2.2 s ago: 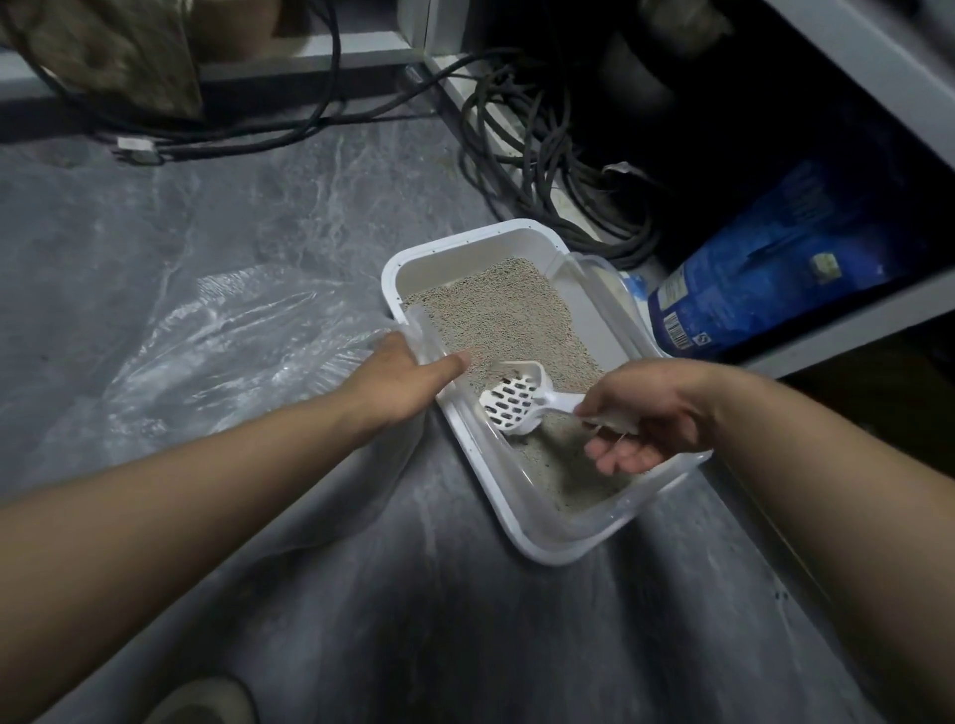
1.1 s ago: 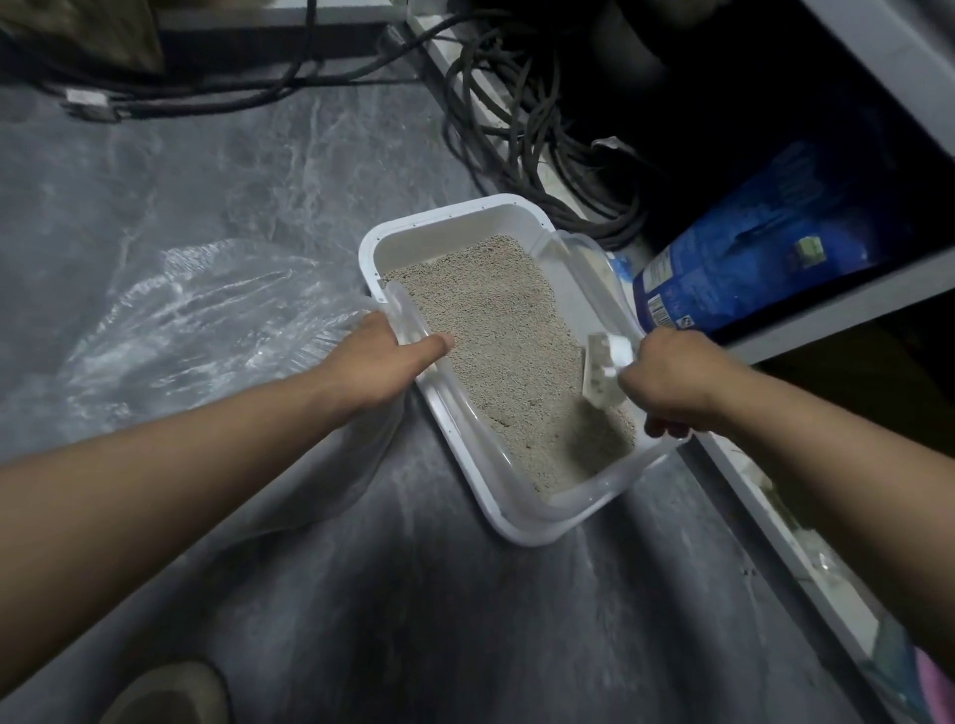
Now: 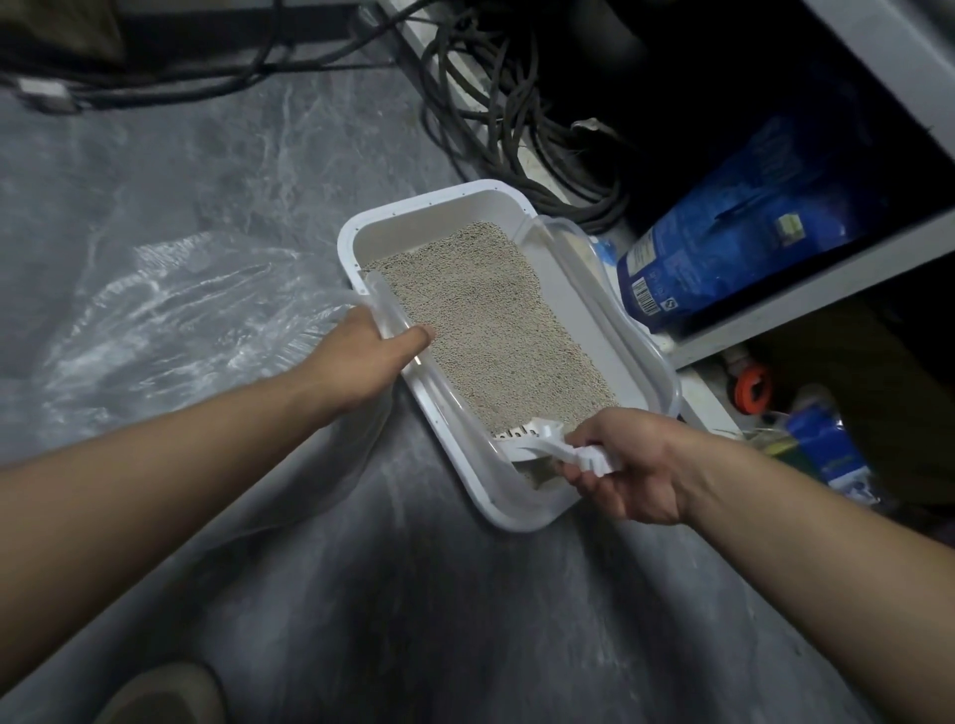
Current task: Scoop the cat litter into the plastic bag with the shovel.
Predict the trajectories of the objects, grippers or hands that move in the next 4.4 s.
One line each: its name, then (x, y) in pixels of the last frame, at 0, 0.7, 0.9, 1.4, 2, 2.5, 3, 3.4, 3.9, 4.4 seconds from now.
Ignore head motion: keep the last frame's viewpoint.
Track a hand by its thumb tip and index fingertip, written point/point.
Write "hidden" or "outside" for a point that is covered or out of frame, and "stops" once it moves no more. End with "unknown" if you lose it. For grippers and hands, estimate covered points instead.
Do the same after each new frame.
white slotted litter scoop: (540, 443) (508, 421) (499, 396) (494, 354) (487, 315) (505, 316) (503, 305) (503, 310) (515, 311) (514, 311)
right hand: (564, 448)/(547, 465) (528, 433)/(513, 439) (523, 408)/(502, 411) (508, 376)/(492, 385) (494, 340)/(476, 345) (504, 346)/(494, 374) (501, 345)/(493, 382) (507, 352)/(498, 387) stops

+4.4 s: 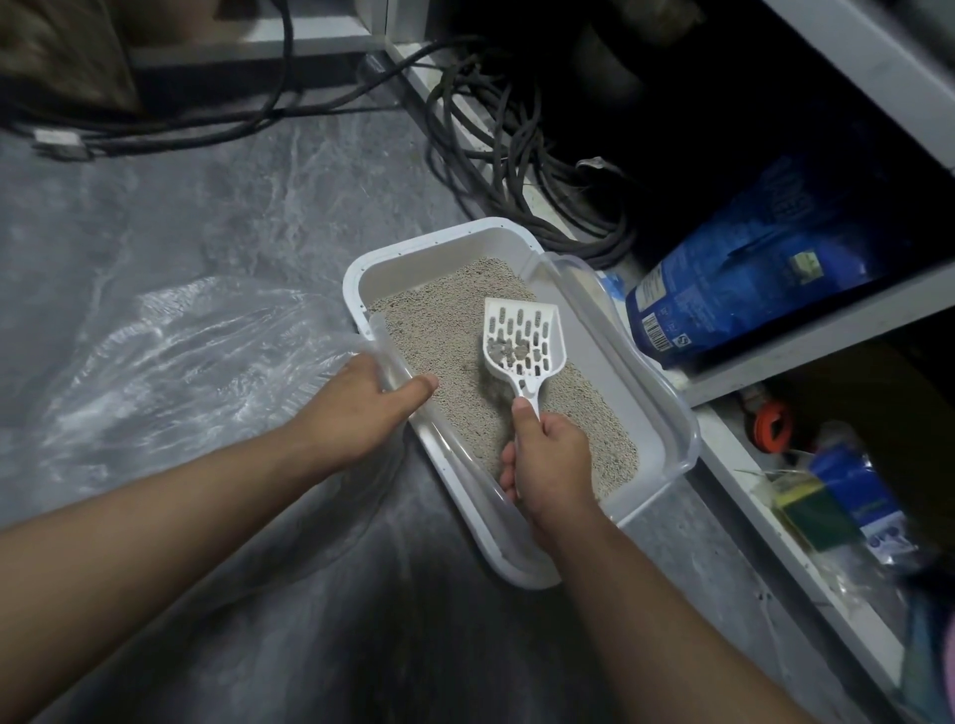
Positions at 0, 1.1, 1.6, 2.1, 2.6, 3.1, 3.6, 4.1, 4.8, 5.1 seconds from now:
white slotted litter scoop: (524, 354) (528, 346) (491, 297) (286, 414) (297, 410) (274, 413) (289, 415) (301, 405) (569, 412) (556, 477)
clear plastic bag: (209, 397) (219, 414) (219, 423) (194, 420) (200, 414) (196, 425) (200, 426) (208, 432) (189, 381) (189, 381)
left hand: (439, 370)/(399, 389) (288, 338)/(290, 296) (254, 403)/(266, 359) (194, 401)/(223, 339) (226, 443)/(193, 342) (186, 421)/(200, 377) (160, 377)/(203, 338) (209, 411)/(243, 370) (448, 364)/(368, 354) (475, 395)/(397, 357)
right hand: (521, 397)/(509, 436) (524, 396)/(513, 422) (491, 373)/(479, 404) (304, 481)/(306, 505) (314, 473)/(325, 488) (298, 473)/(309, 467) (313, 476)/(321, 481) (320, 479)/(329, 472) (593, 444)/(584, 456) (588, 485)/(574, 489)

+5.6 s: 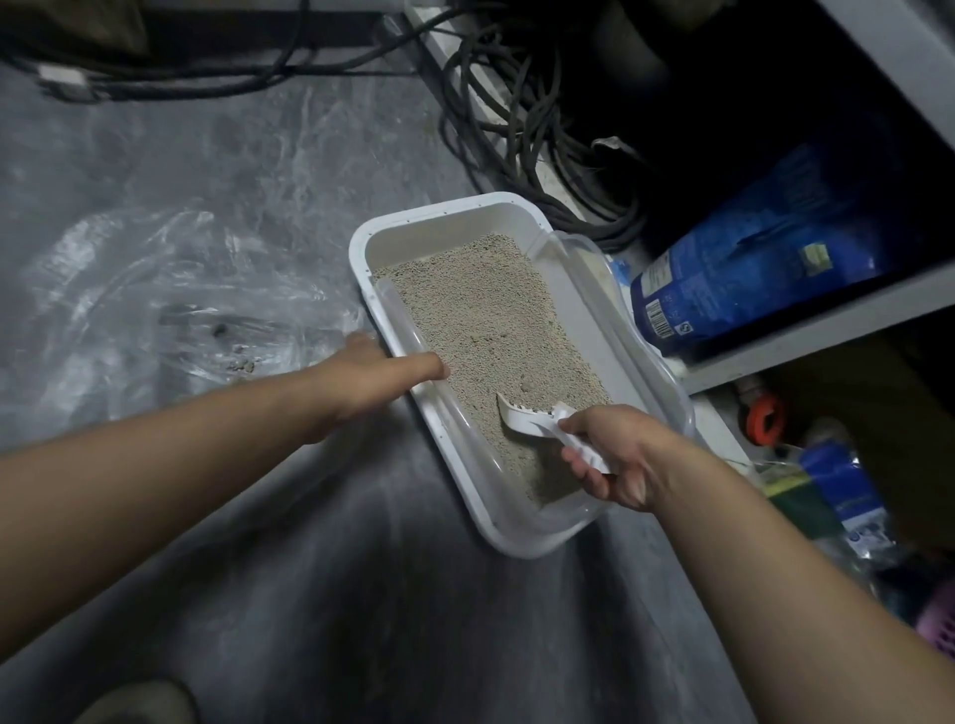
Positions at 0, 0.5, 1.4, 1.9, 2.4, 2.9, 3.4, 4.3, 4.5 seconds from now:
white slotted litter scoop: (536, 421) (524, 391) (575, 406) (577, 439) (580, 460) (550, 479) (527, 443) (504, 399) (531, 439)
left hand: (444, 364)/(394, 342) (447, 360)/(420, 353) (452, 357)/(421, 343) (448, 360)/(427, 346) (444, 364)/(418, 357) (437, 363)/(408, 346) (441, 365)/(423, 355) stops
right hand: (563, 431)/(549, 442) (550, 401)/(541, 417) (610, 414)/(604, 431) (617, 435)/(620, 458) (624, 457)/(635, 480) (562, 457)/(584, 479) (555, 437)/(566, 457) (525, 407)/(515, 420) (567, 435)/(567, 456)

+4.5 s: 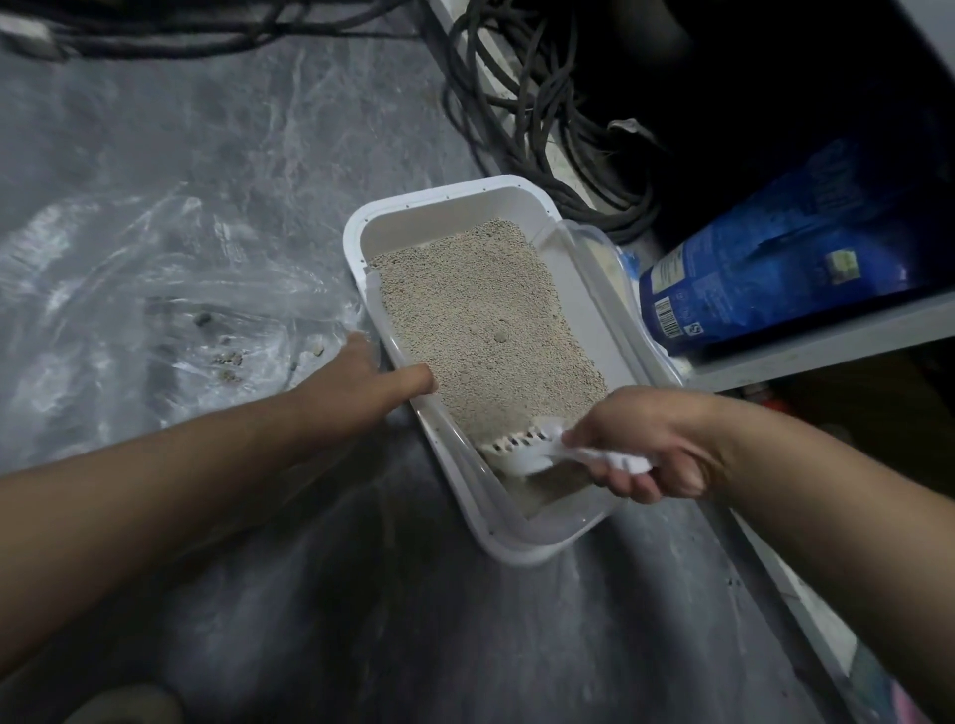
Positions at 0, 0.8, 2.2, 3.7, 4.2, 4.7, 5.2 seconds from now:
white slotted litter scoop: (531, 448) (512, 464) (492, 347) (524, 329) stops
left hand: (438, 370)/(421, 357) (444, 365)/(421, 352) (439, 366)/(416, 362) (444, 371)/(424, 360) (440, 375)/(411, 362) (436, 377)/(424, 378) (440, 377)/(426, 381)
right hand: (569, 445)/(569, 467) (524, 468)/(518, 485) (495, 361)/(481, 371) (518, 370)/(501, 397) (517, 375)/(500, 403) (519, 373)/(498, 385) (518, 373)/(500, 383)

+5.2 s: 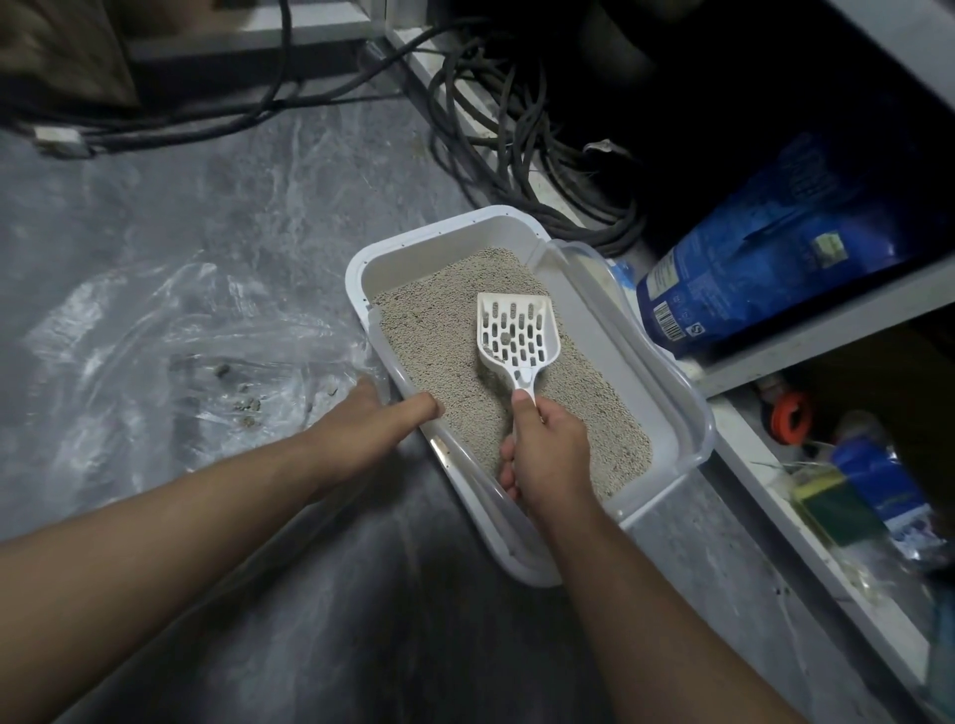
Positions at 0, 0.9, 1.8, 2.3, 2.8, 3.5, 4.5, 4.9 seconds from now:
white slotted litter scoop: (518, 345) (349, 346) (263, 406) (293, 398) (520, 311) (502, 450) (422, 334) (433, 324)
clear plastic bag: (201, 382) (195, 407) (202, 430) (215, 431) (199, 388) stops
left hand: (444, 399)/(430, 403) (232, 435)/(230, 387) (177, 452)/(168, 400) (216, 387)/(172, 335) (328, 379)/(328, 381) (434, 393)/(436, 377) (429, 404)/(436, 377) (431, 403)/(435, 362)
right hand: (522, 389)/(506, 401) (373, 448)/(366, 458) (293, 477)/(295, 453) (318, 473)/(317, 453) (532, 377)/(520, 378) (522, 456)/(510, 472) (441, 344)/(424, 350) (450, 343)/(442, 356)

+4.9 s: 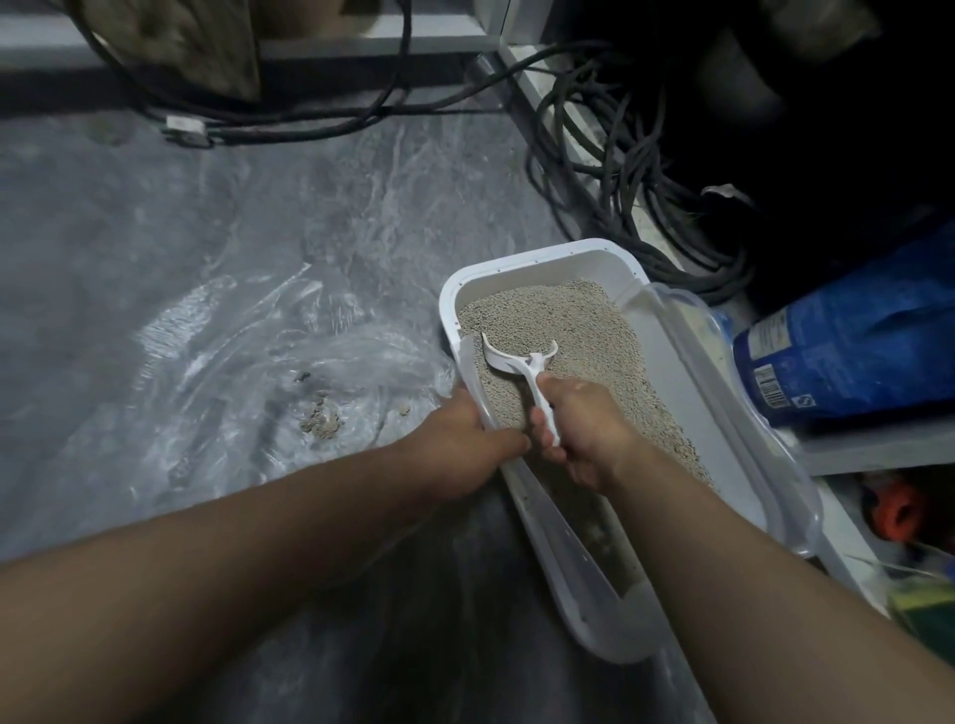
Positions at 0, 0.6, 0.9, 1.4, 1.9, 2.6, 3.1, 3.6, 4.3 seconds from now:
white slotted litter scoop: (521, 358) (590, 368) (620, 439) (579, 482) (596, 524) (566, 405) (692, 506) (714, 526) (699, 508)
left hand: (524, 452)/(526, 403) (538, 445)/(517, 406) (524, 444)/(518, 411) (530, 445)/(525, 412) (524, 438)/(517, 403) (523, 439)/(516, 401) (522, 436)/(514, 402) (521, 439)/(520, 404) (526, 431)/(515, 405)
right hand: (537, 380)/(525, 392) (605, 418)/(587, 415) (637, 490)/(623, 501) (598, 504)/(581, 504) (625, 547)/(609, 556) (583, 422)/(560, 429) (752, 515)/(739, 547) (756, 510)/(770, 543) (752, 498)/(751, 529)

